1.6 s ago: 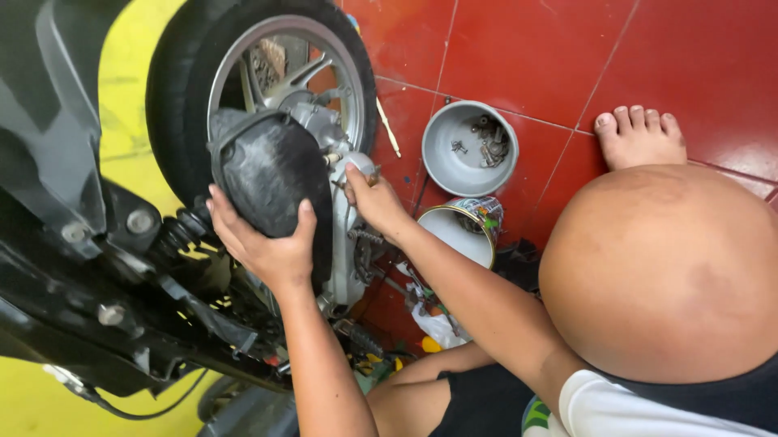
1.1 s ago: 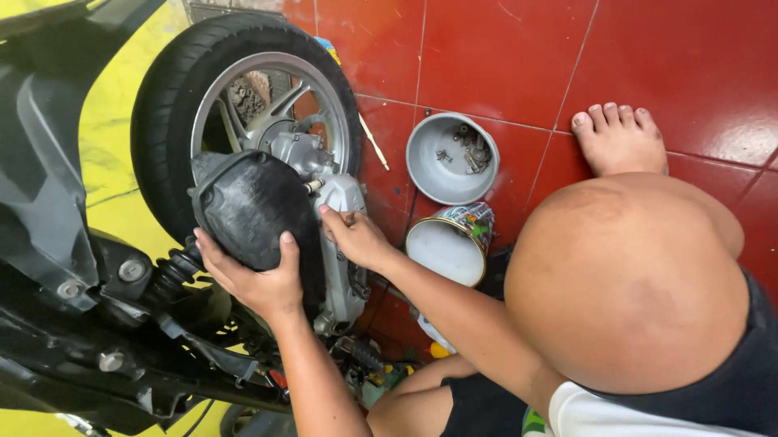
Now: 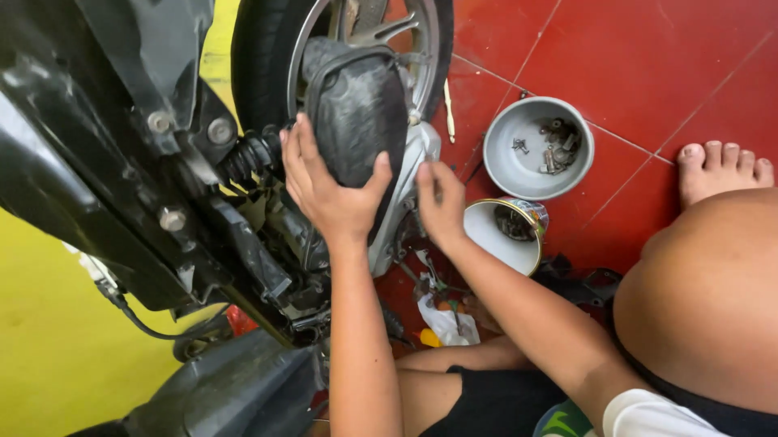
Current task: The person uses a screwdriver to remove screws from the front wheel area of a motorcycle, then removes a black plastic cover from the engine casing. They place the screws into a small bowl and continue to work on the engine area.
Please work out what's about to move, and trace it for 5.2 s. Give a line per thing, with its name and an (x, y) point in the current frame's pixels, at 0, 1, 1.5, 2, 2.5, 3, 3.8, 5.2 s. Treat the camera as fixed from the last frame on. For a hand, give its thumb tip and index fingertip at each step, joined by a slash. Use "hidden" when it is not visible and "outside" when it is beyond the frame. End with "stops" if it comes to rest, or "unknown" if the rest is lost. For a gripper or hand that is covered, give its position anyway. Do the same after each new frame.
thin metal screwdriver: (434, 180) hidden hidden hidden hidden hidden hidden (444, 162)
left hand: (383, 150)/(297, 118) (390, 184)/(305, 153) (437, 214)/(453, 230) (432, 208)/(445, 207) (441, 202)/(452, 197) (446, 219)/(455, 216) (399, 254)/(416, 236) (404, 241)/(426, 241)
right hand: (423, 164)/(417, 178) (414, 232)/(422, 211) (441, 202)/(469, 182) (438, 193)/(462, 169) (460, 179)/(479, 158) (435, 185)/(466, 162) (432, 202)/(456, 186) (442, 196)/(453, 189)

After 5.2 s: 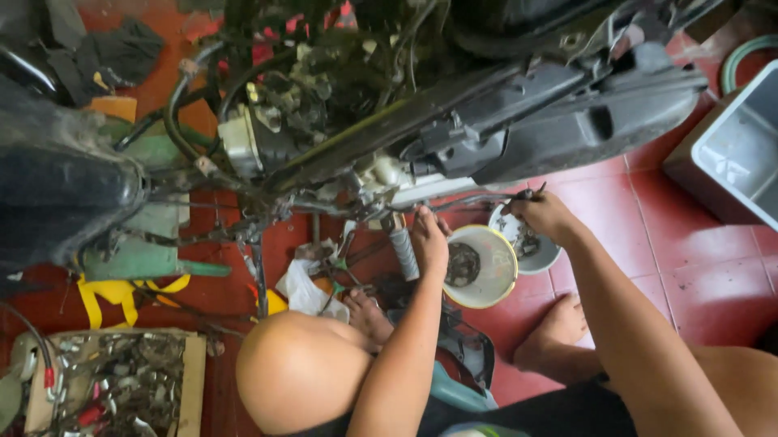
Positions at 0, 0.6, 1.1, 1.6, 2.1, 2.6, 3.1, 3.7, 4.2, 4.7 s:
thin metal screwdriver: (539, 192) (534, 193) (553, 189) (575, 184) (598, 180) (545, 171) (557, 176) (587, 185) (596, 181) (595, 183)
left hand: (424, 207)/(440, 224) (423, 214)/(443, 235) (428, 203)/(452, 220) (553, 288)/(540, 288) (745, 135)/(743, 103) (674, 129)/(709, 74) (668, 125)/(701, 78) (695, 121)/(704, 78) (696, 126)/(708, 89) (700, 125)/(709, 88)
right hand: (509, 209)/(506, 211) (501, 207)/(501, 215) (550, 236)/(567, 247) (598, 228)/(596, 233) (605, 168)/(584, 167) (555, 155)/(529, 166) (565, 160)/(548, 177) (599, 176)/(574, 189) (611, 167)/(584, 184) (611, 166)/(584, 183)

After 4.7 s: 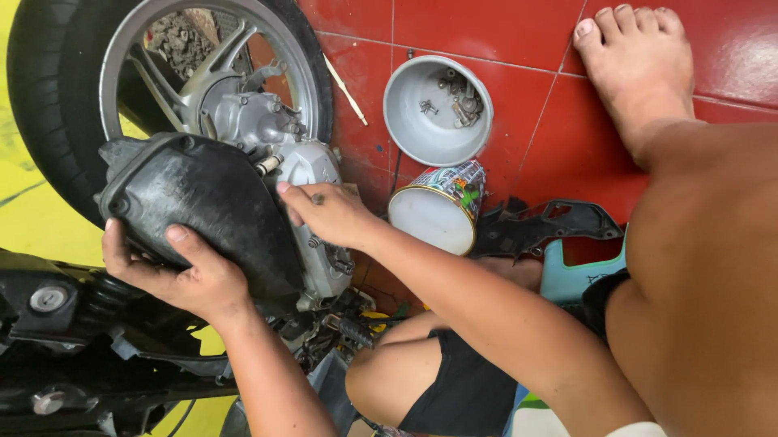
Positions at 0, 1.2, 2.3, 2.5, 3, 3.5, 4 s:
thin metal screwdriver: (306, 195) (301, 211) (317, 233) (307, 237) (306, 200) hidden hidden
left hand: (167, 231)/(117, 225) (159, 231)/(113, 224) (147, 258)/(101, 241) (151, 250)/(99, 240) (150, 243)/(105, 232) (154, 235)/(101, 231) (230, 261)/(222, 262)
right hand: (281, 182)/(301, 225) (277, 193)/(307, 222) (274, 247)/(309, 214) (268, 250)/(296, 221) (271, 200)/(306, 177) (299, 214)/(298, 196) (291, 199)/(291, 193)

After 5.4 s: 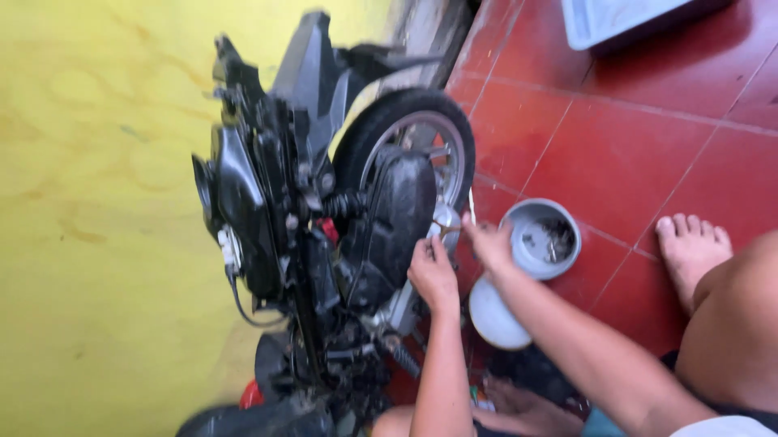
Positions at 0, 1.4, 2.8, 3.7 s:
thin metal screwdriver: (447, 228) (450, 227) (462, 218) (440, 231)
left hand: (435, 237)/(437, 240) (437, 218)/(446, 217) (449, 218)/(453, 215) (429, 218)/(379, 199)
right hand: (460, 214)/(499, 217) (453, 237)/(441, 222) (449, 221)/(455, 226) (444, 236)/(441, 232)

